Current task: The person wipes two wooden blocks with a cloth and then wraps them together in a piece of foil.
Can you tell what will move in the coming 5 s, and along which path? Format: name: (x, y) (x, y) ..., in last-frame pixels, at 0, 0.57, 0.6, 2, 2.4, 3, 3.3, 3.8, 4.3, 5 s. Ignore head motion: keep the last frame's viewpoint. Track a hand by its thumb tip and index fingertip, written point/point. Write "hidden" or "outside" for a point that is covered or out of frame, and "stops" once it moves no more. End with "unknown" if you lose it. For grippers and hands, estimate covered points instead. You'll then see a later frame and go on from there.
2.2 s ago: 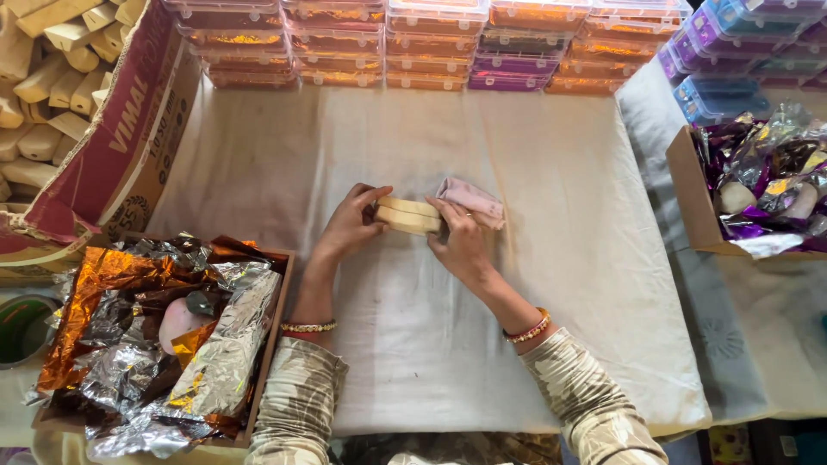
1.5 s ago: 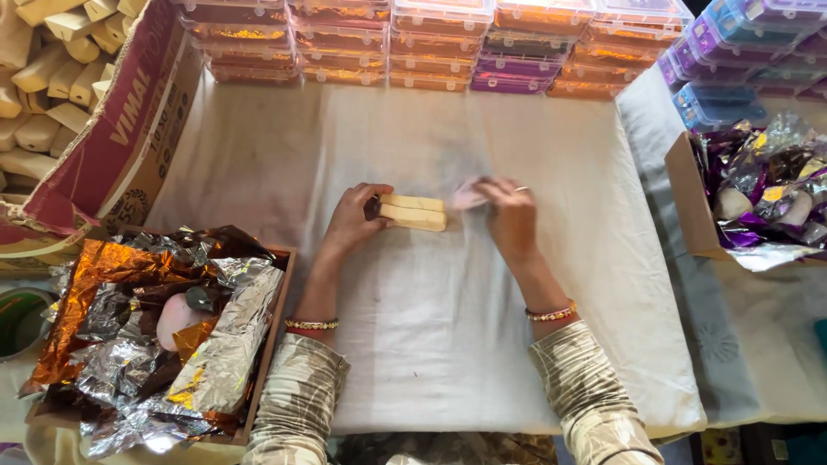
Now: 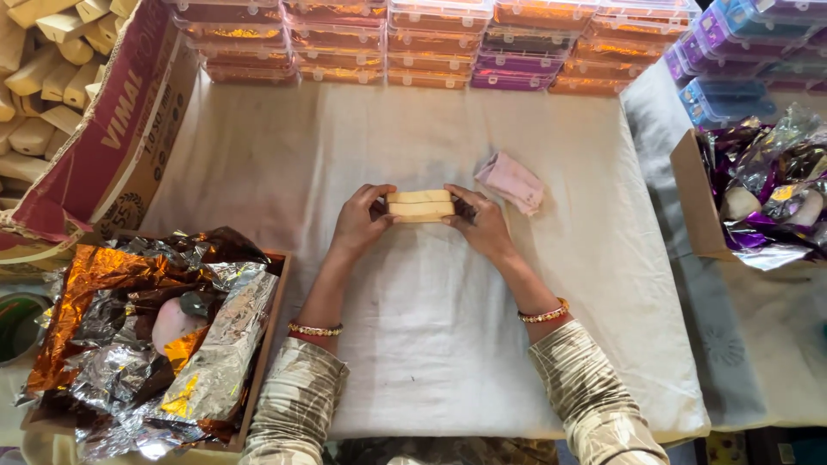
pair of wooden blocks: (420, 205) (421, 207) (421, 207) (422, 213) (422, 217) (423, 213) (424, 213) (424, 213) (424, 213) (422, 226)
left hand: (399, 220)/(395, 189) (401, 213)/(392, 190) (401, 212)/(392, 191) (400, 229)/(393, 201) (404, 225)/(395, 207) (401, 228)/(398, 200) (398, 226)/(398, 202) (402, 215)/(398, 192) (398, 225)/(398, 201) (399, 241)/(405, 208)
right hand: (444, 219)/(447, 184) (444, 218)/(448, 185) (444, 217)/(448, 185) (442, 235)/(450, 205) (443, 232)/(453, 210) (448, 224)/(455, 204) (448, 226)/(454, 205) (456, 213)/(454, 204) (450, 214)/(447, 198) (445, 242)/(448, 221)

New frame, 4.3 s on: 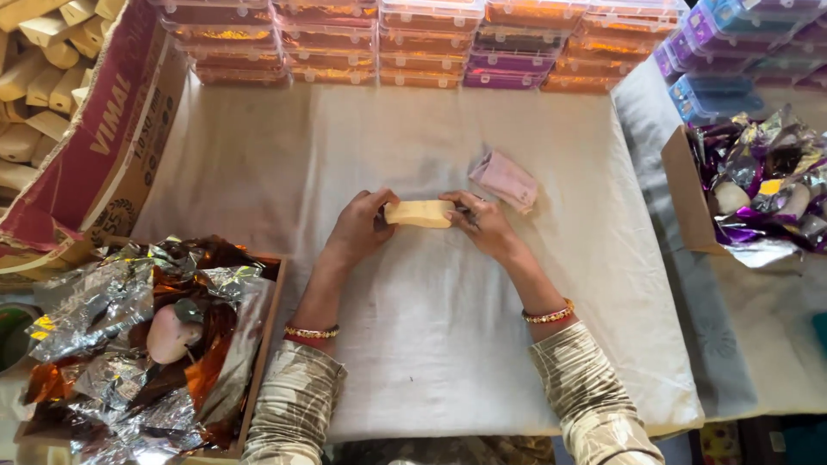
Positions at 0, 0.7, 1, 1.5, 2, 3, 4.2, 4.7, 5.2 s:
pair of wooden blocks: (420, 213) (419, 226) (420, 228) (417, 223) (395, 180) stops
orange and silver foil sheet: hidden hidden hidden hidden hidden hidden (276, 329) (288, 340) (292, 347)
left hand: (394, 225)/(394, 202) (396, 242)/(401, 208) (394, 245)/(398, 214) (392, 239)/(394, 209) (366, 195)/(342, 151) (403, 246)/(377, 209) (251, 346)/(269, 291) (255, 345)/(274, 316) (250, 337)/(263, 310)
right hand: (446, 213)/(443, 197) (442, 242)/(444, 221) (441, 251)/(439, 211) (438, 244)/(438, 207) (416, 199)/(419, 166) (414, 182)/(422, 143) (321, 318)/(328, 313) (338, 331)/(342, 332) (352, 346)/(358, 348)

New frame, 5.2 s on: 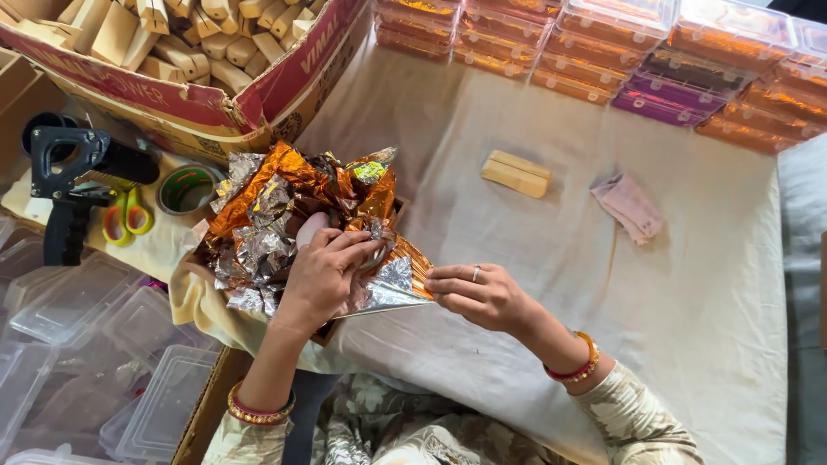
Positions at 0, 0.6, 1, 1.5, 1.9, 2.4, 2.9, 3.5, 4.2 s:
pair of wooden blocks: (516, 173) (516, 173) (516, 173) (516, 173) (516, 173) (522, 167) (550, 234) (523, 245) (530, 234)
orange and silver foil sheet: (392, 276) (454, 275) (545, 288) (524, 290) (504, 276) (508, 270) (527, 209) (528, 215) (532, 208)
left hand: (361, 256)/(377, 240) (345, 261)/(365, 237) (454, 259)/(449, 221) (543, 288)/(546, 252) (513, 296)/(536, 242) (519, 291)/(538, 240) (533, 248)/(546, 201) (527, 200)/(536, 183) (497, 258)/(514, 234)
right hand: (441, 295)/(446, 298) (562, 287)/(575, 290) (609, 252)/(618, 248) (561, 232)/(568, 231) (555, 212)/(566, 200) (531, 192)/(539, 157) (564, 261)/(571, 217) (533, 267)/(535, 229) (530, 255)/(544, 223)

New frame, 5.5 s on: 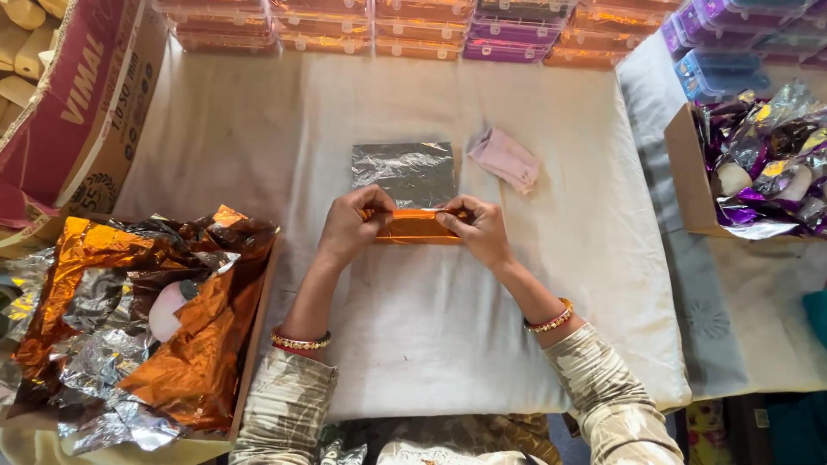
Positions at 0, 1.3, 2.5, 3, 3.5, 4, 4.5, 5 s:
left hand: (388, 217)/(391, 213) (394, 227)/(391, 196) (388, 227)/(393, 196) (385, 228)/(388, 193) (386, 228)/(389, 193) (392, 202)/(356, 138) (387, 212)/(389, 202) (389, 218)/(384, 207)
right hand: (440, 214)/(442, 215) (429, 214)/(424, 194) (428, 166)/(427, 144) (416, 170)/(419, 153) (427, 201)/(432, 192) (432, 200)/(434, 192) (436, 200)/(433, 198) (435, 209)/(429, 205)

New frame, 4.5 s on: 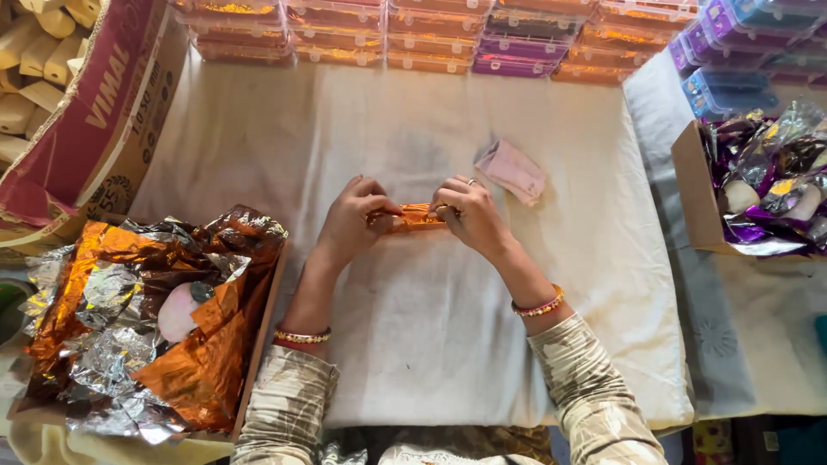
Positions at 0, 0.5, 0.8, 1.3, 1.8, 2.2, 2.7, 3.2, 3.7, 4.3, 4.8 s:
orange and silver foil sheet: (413, 217) (410, 217) (412, 218) (413, 218) (415, 214) (416, 207) (413, 201) (417, 203) (419, 185) (419, 181) (409, 184)
left hand: (393, 220)/(395, 211) (394, 226)/(390, 215) (394, 226)/(387, 216) (389, 223)/(387, 215) (387, 215)/(388, 210) (390, 198)/(388, 193) (379, 216)/(386, 191) (387, 213)/(387, 191) (386, 176)/(383, 175) stops
right hand: (442, 209)/(439, 208) (440, 218)/(435, 215) (438, 223)/(434, 218) (442, 222)/(440, 222) (442, 219)/(445, 219) (438, 230)/(441, 202) (443, 219)/(443, 193) (443, 216)/(445, 190) (445, 179)/(444, 177) (438, 200)/(446, 152) (434, 193)/(433, 186)

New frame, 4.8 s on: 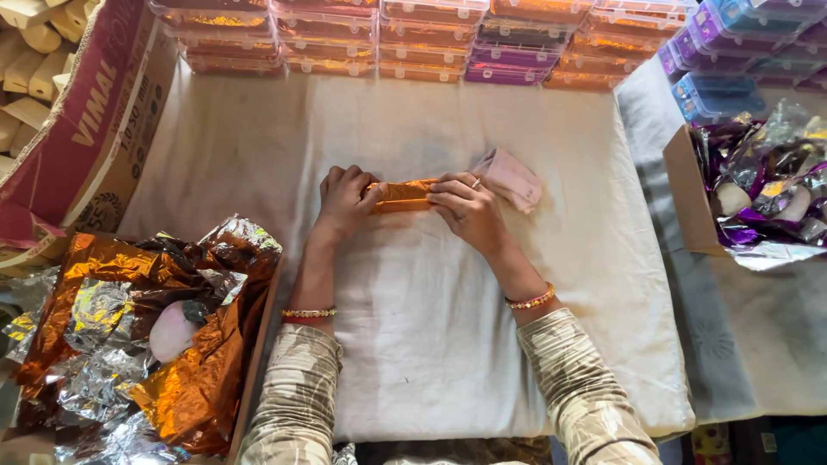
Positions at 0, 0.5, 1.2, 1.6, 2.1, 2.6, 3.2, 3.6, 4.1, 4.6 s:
orange and silver foil sheet: (407, 195) (409, 190) (411, 183) (412, 176) stops
left hand: (383, 188)/(377, 187) (389, 195)/(390, 182) (385, 178)/(385, 168) (394, 197)/(385, 159) (387, 192)/(384, 156) (383, 191)/(384, 156) (349, 158)/(339, 142) (341, 152)/(336, 130) (339, 147)/(332, 129) (341, 144)/(330, 134)
right hand: (432, 204)/(431, 198) (431, 206)/(432, 192) (435, 196)/(430, 166) (436, 195)/(432, 161) (435, 196)/(431, 160) (436, 189)/(436, 164) (437, 190)/(437, 156) (438, 191)/(438, 158) (439, 192)/(439, 157) (438, 191)/(439, 151)

